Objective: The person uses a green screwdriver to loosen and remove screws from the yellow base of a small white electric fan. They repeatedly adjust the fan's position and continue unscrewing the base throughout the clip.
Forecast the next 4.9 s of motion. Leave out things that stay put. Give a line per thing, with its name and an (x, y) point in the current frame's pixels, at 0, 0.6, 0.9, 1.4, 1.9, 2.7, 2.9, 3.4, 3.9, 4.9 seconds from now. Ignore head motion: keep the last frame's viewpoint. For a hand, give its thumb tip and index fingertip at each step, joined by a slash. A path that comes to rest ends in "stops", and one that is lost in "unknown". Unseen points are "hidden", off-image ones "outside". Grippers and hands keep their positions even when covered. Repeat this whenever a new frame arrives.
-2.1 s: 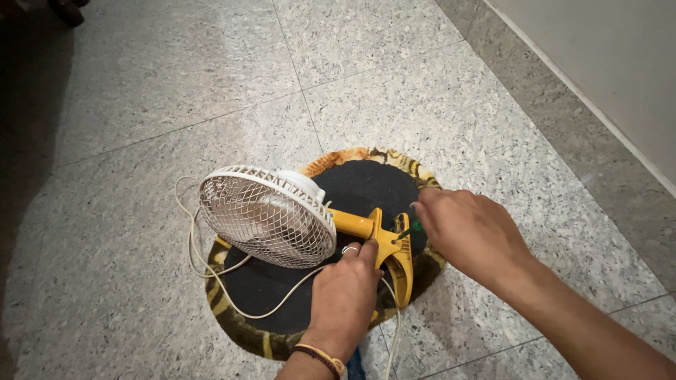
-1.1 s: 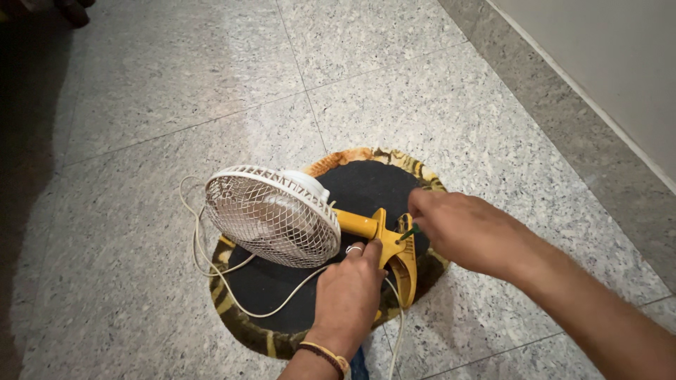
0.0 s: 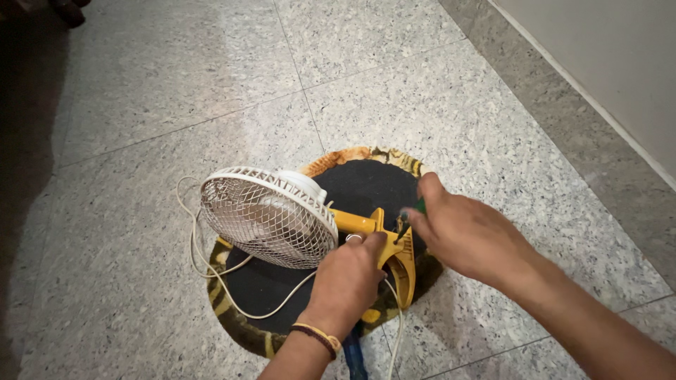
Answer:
green screwdriver: (417, 211) (415, 225) (416, 222) (414, 219) (419, 213) (419, 221) (420, 225) (452, 176) (468, 210) (499, 273)
right hand: (408, 212)/(428, 204) (419, 208)/(438, 202) (418, 207)/(423, 190) (421, 213)/(415, 205) (414, 213)/(427, 202) (421, 217)/(424, 195) (434, 218)/(439, 217) (436, 192)/(443, 196) (407, 240)/(411, 241) (415, 245)/(412, 238)

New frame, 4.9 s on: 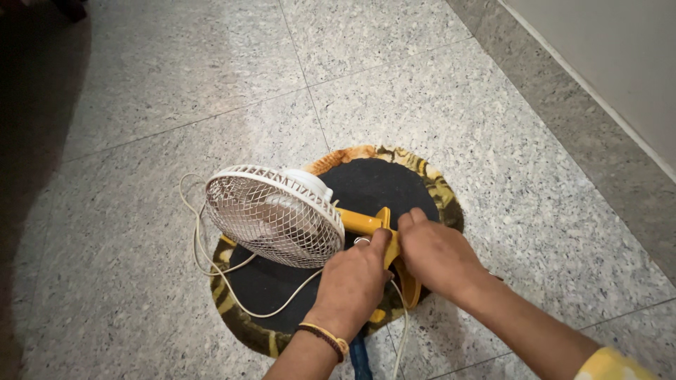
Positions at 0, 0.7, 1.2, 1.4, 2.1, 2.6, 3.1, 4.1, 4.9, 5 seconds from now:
small white fan with yellow clip base: (302, 221) (302, 221) (305, 211) (308, 196) (326, 162) (331, 161) (301, 191) (294, 229) stops
green screwdriver: (497, 278) (497, 278) (497, 278) (497, 278) (497, 278) (497, 278) (497, 278) (497, 278) (419, 203) (412, 209)
left hand: (388, 274)/(381, 243) (389, 276)/(381, 241) (387, 262)/(371, 230) (384, 233)/(370, 223) (370, 230)/(372, 224) (375, 232)/(376, 228) (339, 209)/(349, 212) (389, 280)/(369, 264) (383, 282)/(379, 228) (383, 281)/(378, 228)
right hand: (416, 244)/(413, 237) (404, 239)/(410, 234) (441, 259)/(411, 228) (433, 263)/(410, 218) (416, 211)/(421, 197) (411, 230)/(425, 207) (406, 261)/(406, 208) (407, 294)/(412, 241) (418, 184)/(415, 190) (416, 191)/(408, 193)

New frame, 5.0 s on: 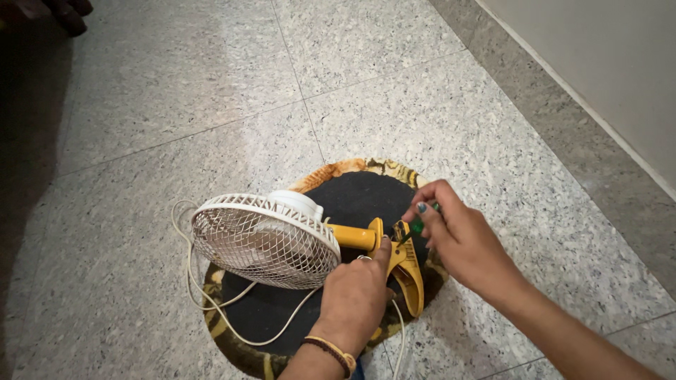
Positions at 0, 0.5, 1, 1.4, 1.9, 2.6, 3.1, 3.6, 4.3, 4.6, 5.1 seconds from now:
green screwdriver: (416, 226) (419, 228) (419, 228) (426, 228) (426, 231) (426, 234) (425, 233) (422, 235) (421, 231) (421, 233) (429, 235)
left hand: (387, 293)/(383, 239) (388, 294)/(383, 240) (389, 293)/(384, 239) (389, 293)/(383, 239) (388, 293)/(383, 238) (388, 292)/(384, 238) (388, 293)/(383, 238) (389, 292)/(384, 240) (390, 296)/(383, 241) (390, 294)/(384, 240) (394, 299)/(365, 233)
right hand: (421, 204)/(413, 205) (425, 209)/(418, 210) (427, 209)/(419, 209) (432, 208)/(427, 208) (433, 214)/(432, 215) (431, 216)/(430, 216) (432, 213)/(444, 222) (427, 222)/(449, 231) (401, 229)/(415, 208) (417, 230)/(412, 223) (422, 238)/(419, 219)

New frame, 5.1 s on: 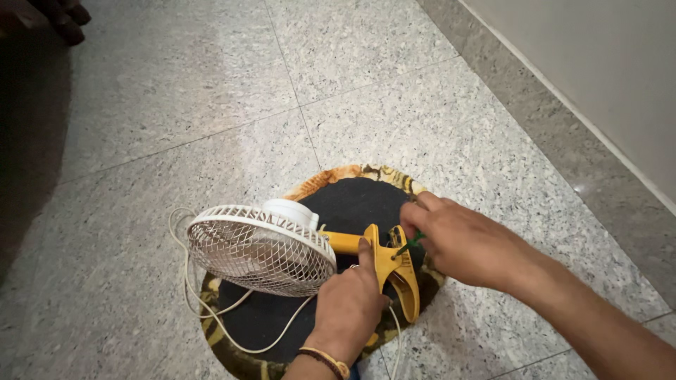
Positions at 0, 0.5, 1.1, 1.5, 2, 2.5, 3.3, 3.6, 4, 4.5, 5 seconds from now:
green screwdriver: (415, 240) (410, 240) (413, 242) (414, 235) (415, 213) (378, 227) (376, 219) (377, 220) (378, 222) (375, 236) (380, 225)
right hand: (413, 243)/(409, 224) (421, 248)/(406, 228) (422, 246)/(421, 236) (412, 243)/(406, 225) (408, 227)/(408, 219) (391, 223)/(390, 221) (379, 213)/(374, 211) (378, 215)/(369, 211) (377, 223)/(373, 221) (387, 227)/(374, 229) (387, 223)/(393, 220)

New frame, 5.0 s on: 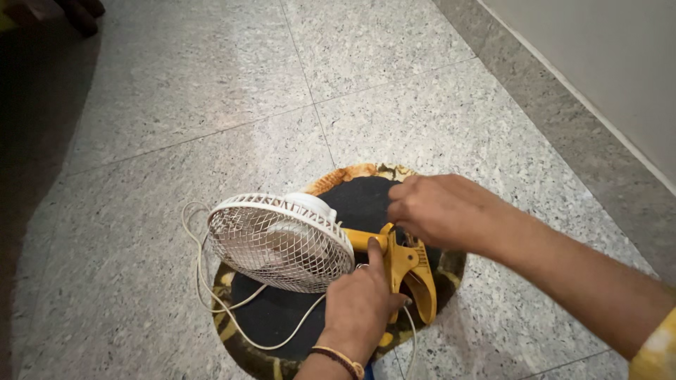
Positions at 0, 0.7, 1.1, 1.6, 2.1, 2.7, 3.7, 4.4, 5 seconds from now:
small white fan with yellow clip base: (307, 244) (307, 244) (307, 244) (304, 243) (305, 243) (305, 244) (305, 241) (326, 218) (340, 222)
green screwdriver: (394, 226) hidden hidden hidden hidden hidden (469, 249) (418, 195) (402, 212)
left hand: (406, 303)/(367, 238) (405, 302)/(368, 238) (405, 302)/(366, 238) (404, 302)/(366, 239) (403, 302)/(366, 239) (404, 302)/(365, 239) (401, 301)/(366, 238) (401, 290)/(383, 247) (425, 273)/(409, 262)
right hand: (402, 224)/(408, 222) (403, 215)/(408, 219) (395, 235)/(409, 246) (396, 215)/(411, 220) (392, 226)/(405, 230) (397, 214)/(409, 221) (479, 252)/(476, 252) (409, 210)/(402, 200) (397, 232)/(394, 225)

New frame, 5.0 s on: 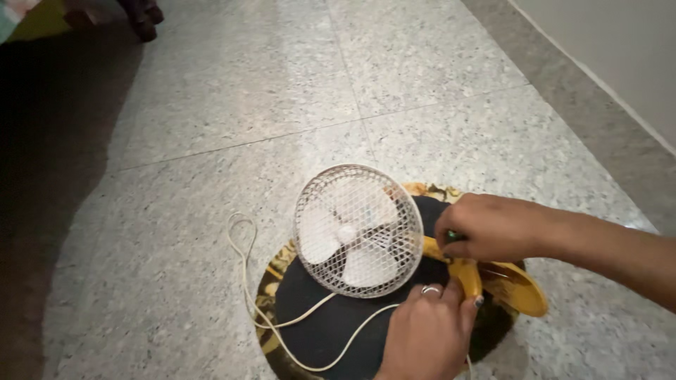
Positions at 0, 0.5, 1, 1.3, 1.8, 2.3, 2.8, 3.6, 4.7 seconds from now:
small white fan with yellow clip base: (383, 240) (386, 224) (381, 234) (377, 235) (375, 235) (381, 235) (371, 256) (352, 247) (327, 257)
green screwdriver: (452, 235) (468, 211) (462, 218) (457, 231) (474, 218) (491, 205) (506, 221) (493, 265) (515, 251)
left hand: (473, 303)/(454, 288) (415, 239)/(422, 193) (403, 247)/(414, 207) (403, 242)/(411, 213) (399, 248)/(409, 211) (422, 252)/(417, 209) (441, 243)/(429, 229) (417, 262)/(406, 262) (403, 242)/(400, 246)
right hand: (446, 256)/(441, 248) (462, 233)/(462, 231) (459, 235)/(461, 234) (452, 252)/(452, 248) (452, 273)/(453, 263) (482, 225)/(479, 218) (506, 217)/(506, 222) (526, 293)/(496, 264) (539, 258)/(515, 252)

